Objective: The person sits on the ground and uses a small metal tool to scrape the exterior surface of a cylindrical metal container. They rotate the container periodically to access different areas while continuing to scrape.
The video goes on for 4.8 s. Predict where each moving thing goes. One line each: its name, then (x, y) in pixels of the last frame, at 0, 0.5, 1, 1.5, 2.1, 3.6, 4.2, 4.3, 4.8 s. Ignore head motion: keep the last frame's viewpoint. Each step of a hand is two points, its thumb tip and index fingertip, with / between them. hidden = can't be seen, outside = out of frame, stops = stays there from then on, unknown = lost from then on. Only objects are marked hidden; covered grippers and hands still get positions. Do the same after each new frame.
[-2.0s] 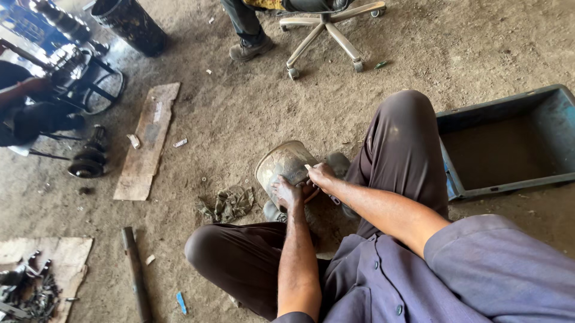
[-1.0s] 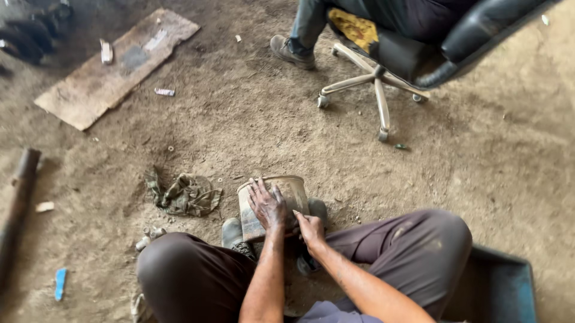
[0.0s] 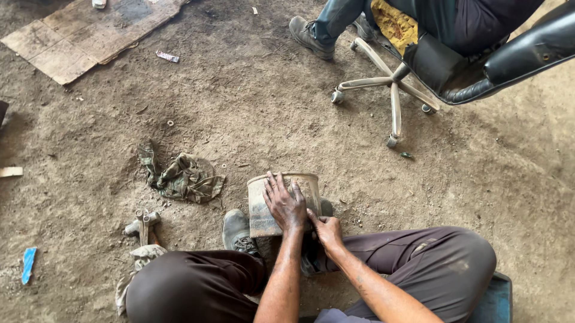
small metal scraper blade: (317, 224) (320, 225) (310, 223) (308, 223) (318, 230) (309, 207) (308, 219) (306, 224) (301, 210)
left hand: (294, 182)/(277, 174) (297, 185)/(279, 176) (288, 186)/(269, 175) (283, 186)/(268, 178) (269, 194)/(257, 185) (243, 204)/(237, 210) (272, 181)/(271, 169) stops
right hand: (309, 212)/(311, 229) (310, 212)/(312, 230) (304, 210)/(305, 228) (303, 210)/(302, 223) (312, 211)/(308, 216) (301, 209)/(300, 202) (296, 209)/(297, 212) (296, 211)/(295, 216) (294, 203)/(294, 210)

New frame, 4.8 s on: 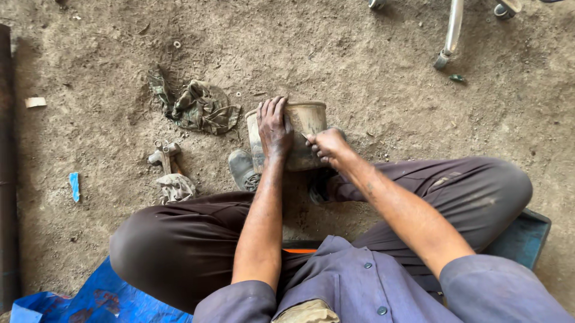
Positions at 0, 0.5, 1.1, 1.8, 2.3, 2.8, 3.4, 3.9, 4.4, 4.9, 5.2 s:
small metal scraper blade: (316, 145) (314, 142) (308, 123) (314, 145) (312, 139) (308, 126) (305, 112) (307, 118) (310, 115) (307, 121) (314, 136)
right hand: (308, 137)/(308, 146) (304, 133)/(307, 142) (299, 117)/(303, 127) (304, 135)/(308, 145) (301, 130)/(306, 140) (302, 122)/(302, 129) (296, 107)/(299, 114) (296, 111)/(301, 120) (301, 109)/(303, 119) (296, 116)/(305, 126) (303, 132)/(310, 140)

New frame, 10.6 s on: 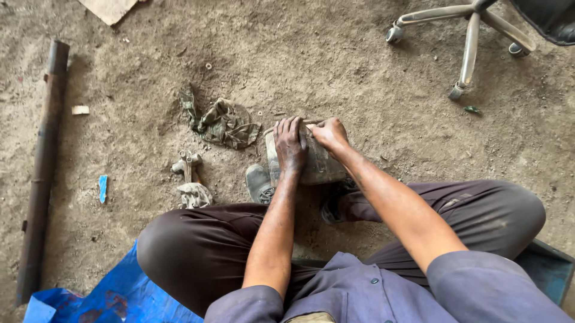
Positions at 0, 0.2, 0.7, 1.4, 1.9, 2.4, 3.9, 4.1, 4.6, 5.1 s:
small metal scraper blade: (317, 132) (317, 135) (325, 146) (320, 136) (326, 136) (327, 138) (339, 161) (338, 164) (341, 176) (353, 169)
left hand: (301, 128)/(299, 116) (301, 127)/(298, 116) (300, 125)/(298, 115) (303, 136)/(301, 122) (304, 131)/(301, 121) (303, 131)/(301, 121) (302, 128)/(299, 117) (299, 129)/(297, 116) (288, 123)/(286, 121) (307, 122)/(296, 120)
right hand: (312, 128)/(315, 137) (312, 133)/(316, 140) (315, 142)/(322, 152) (312, 131)/(319, 135) (316, 128)/(323, 142) (319, 134)/(324, 145) (336, 165)/(338, 154) (336, 170)/(336, 159) (336, 176)/(336, 183) (356, 145)/(352, 148)

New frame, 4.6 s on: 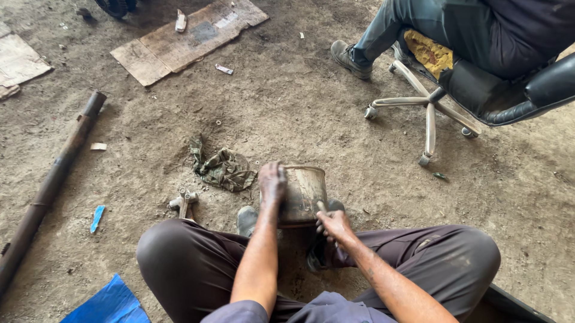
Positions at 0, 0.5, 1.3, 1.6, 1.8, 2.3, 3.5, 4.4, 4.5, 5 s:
dirty cylindrical metal container: (296, 196) (302, 195) (297, 172) (298, 176) (291, 178) (292, 180) (296, 192) (294, 202) (294, 203) (293, 197)
small metal scraper blade: (325, 217) (336, 214) (342, 201) (337, 203) (326, 214) (323, 215) (305, 243) (309, 248) (308, 249) (302, 245)
left hand: (282, 166)/(280, 166) (297, 167)/(288, 165) (279, 173)/(272, 162) (275, 183)/(270, 165) (278, 166)/(262, 157) (264, 161)/(266, 171) (300, 169)/(293, 157) (280, 170)/(278, 172) (280, 171)/(277, 172) (276, 168)/(275, 169)
right hand: (321, 216)/(320, 223) (339, 192)/(336, 194) (336, 185)/(331, 190) (333, 185)/(329, 188) (322, 194)/(318, 197) (320, 194)/(316, 198) (296, 224)/(290, 228) (309, 226)/(299, 229) (306, 226)/(298, 230) (298, 222)/(291, 226)

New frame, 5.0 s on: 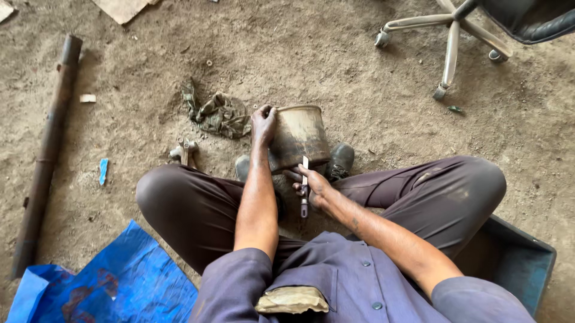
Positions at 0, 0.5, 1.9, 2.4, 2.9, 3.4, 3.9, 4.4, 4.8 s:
small metal scraper blade: (305, 187) (320, 167) (313, 143) (312, 137) (312, 130) (314, 143) (314, 146) (309, 134) (310, 132)
left hand: (274, 108)/(273, 109) (277, 109)/(277, 109) (284, 104)/(284, 104) stops
right hand: (300, 164)/(293, 169) (312, 146)/(309, 152) (308, 138)/(313, 150) (310, 133)/(311, 142) (310, 128)/(312, 137) (311, 138)/(316, 151) (309, 137)/(313, 144) (305, 128)/(311, 139) (304, 127)/(312, 138)

